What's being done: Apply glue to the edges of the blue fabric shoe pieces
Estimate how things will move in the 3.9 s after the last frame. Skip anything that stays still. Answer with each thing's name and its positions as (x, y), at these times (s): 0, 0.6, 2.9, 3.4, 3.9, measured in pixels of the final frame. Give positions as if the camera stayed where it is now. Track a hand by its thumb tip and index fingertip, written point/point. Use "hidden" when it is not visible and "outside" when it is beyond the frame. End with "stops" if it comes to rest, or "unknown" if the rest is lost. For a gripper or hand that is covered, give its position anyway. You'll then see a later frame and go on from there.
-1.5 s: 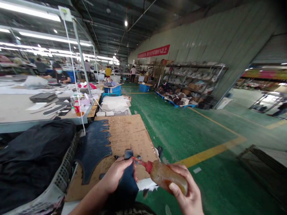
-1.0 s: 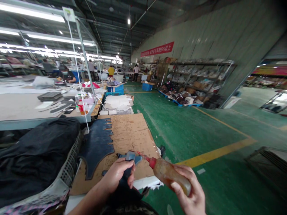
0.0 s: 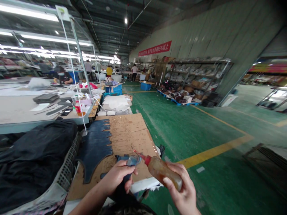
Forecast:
glue squeeze bottle with red nozzle: (162, 171) (162, 177) (158, 172) (158, 169) hidden
blue fabric shoe piece: (122, 191) (123, 188) (135, 155) (138, 171) (133, 172)
left hand: (136, 166)/(137, 174) (136, 165)/(137, 172) (129, 122)/(128, 123) (136, 153)/(139, 159) (156, 153)/(156, 161)
right hand: (165, 179)/(166, 170) (166, 186)/(166, 173) (166, 167)/(158, 158) (168, 165)/(158, 154) unknown

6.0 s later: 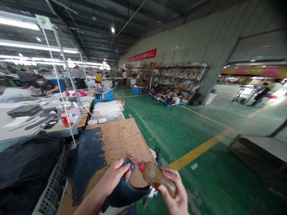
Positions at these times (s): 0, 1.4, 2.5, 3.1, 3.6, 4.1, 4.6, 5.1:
glue squeeze bottle with red nozzle: (157, 177) (158, 176) (158, 183) (157, 181) (157, 177) (154, 185) (145, 184) hidden
blue fabric shoe piece: (122, 192) (127, 191) (109, 178) (107, 179) (107, 180) (103, 187) (95, 196) (98, 187)
left hand: (132, 162)/(131, 171) (133, 164)/(130, 175) (120, 165)/(129, 164) (119, 166)/(126, 165) (119, 168)/(126, 166) (116, 174)/(123, 172) (105, 180)/(112, 178) (104, 162)/(110, 159)
right hand: (161, 185)/(162, 176) (162, 185)/(163, 176) (165, 181)/(160, 176) (162, 178)/(159, 175) (163, 176)/(161, 172) (160, 181)/(156, 176) (150, 177)/(148, 172) unknown

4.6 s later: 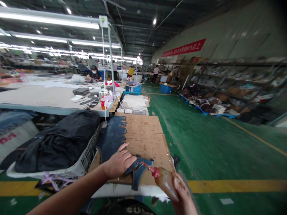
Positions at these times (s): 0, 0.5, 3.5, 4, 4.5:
glue squeeze bottle with red nozzle: (166, 183) hidden (156, 183) (175, 193) (208, 211)
blue fabric shoe piece: (119, 169) (116, 163) (107, 152) stops
blue fabric shoe piece: hidden hidden (127, 168) (144, 151) (155, 151)
left hand: (130, 161)/(135, 161) (131, 146)/(135, 145) (134, 155)/(132, 157) (147, 141)/(146, 141) (152, 141)/(153, 141)

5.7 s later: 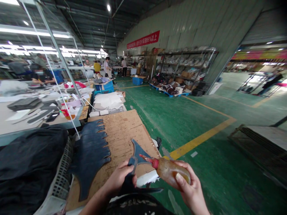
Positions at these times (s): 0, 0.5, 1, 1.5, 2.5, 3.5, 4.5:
glue squeeze bottle with red nozzle: (171, 173) (166, 176) (164, 178) (158, 174) (165, 172) (165, 176) (161, 181)
blue fabric shoe piece: (129, 185) (128, 187) (127, 189) (126, 190) (125, 188) (112, 173) (113, 172)
left hand: (135, 164)/(136, 170) (134, 165)/(135, 173) (133, 165)/(134, 173) (134, 167)/(134, 177) (134, 165)/(135, 170) (122, 167)/(132, 162) (122, 169)/(131, 163)
right hand: (176, 174)/(174, 165) (170, 179)/(170, 172) (167, 181)/(167, 172) (161, 177)/(162, 169) (169, 175)/(169, 168) (169, 173)/(167, 168) (167, 177)/(162, 170)

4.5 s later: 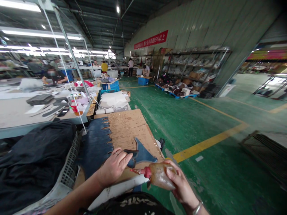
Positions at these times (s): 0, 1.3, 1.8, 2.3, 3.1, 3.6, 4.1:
glue squeeze bottle with red nozzle: (161, 176) hidden hidden hidden (152, 154) (153, 156) (150, 154)
blue fabric shoe piece: (116, 162) (138, 135) (131, 144) (123, 154) (123, 166) stops
left hand: (124, 161)/(133, 156) (138, 130)/(138, 127) unknown

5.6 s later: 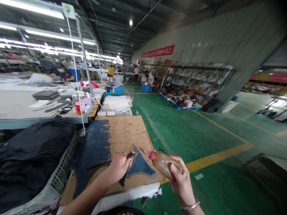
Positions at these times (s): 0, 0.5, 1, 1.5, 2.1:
glue squeeze bottle with red nozzle: (165, 165) (160, 174) (159, 168) (159, 170) (155, 178)
blue fabric shoe piece: (116, 164) (113, 161) (112, 163) (112, 165) (110, 170)
left hand: (132, 157)/(134, 162) (120, 157)/(132, 151) (120, 157)/(131, 152) (120, 158)/(131, 152) (119, 162)/(129, 155)
right hand: (170, 165)/(168, 159) (164, 171)/(162, 167) (163, 167)/(162, 163) (164, 169)/(163, 165) (161, 175)/(158, 170)

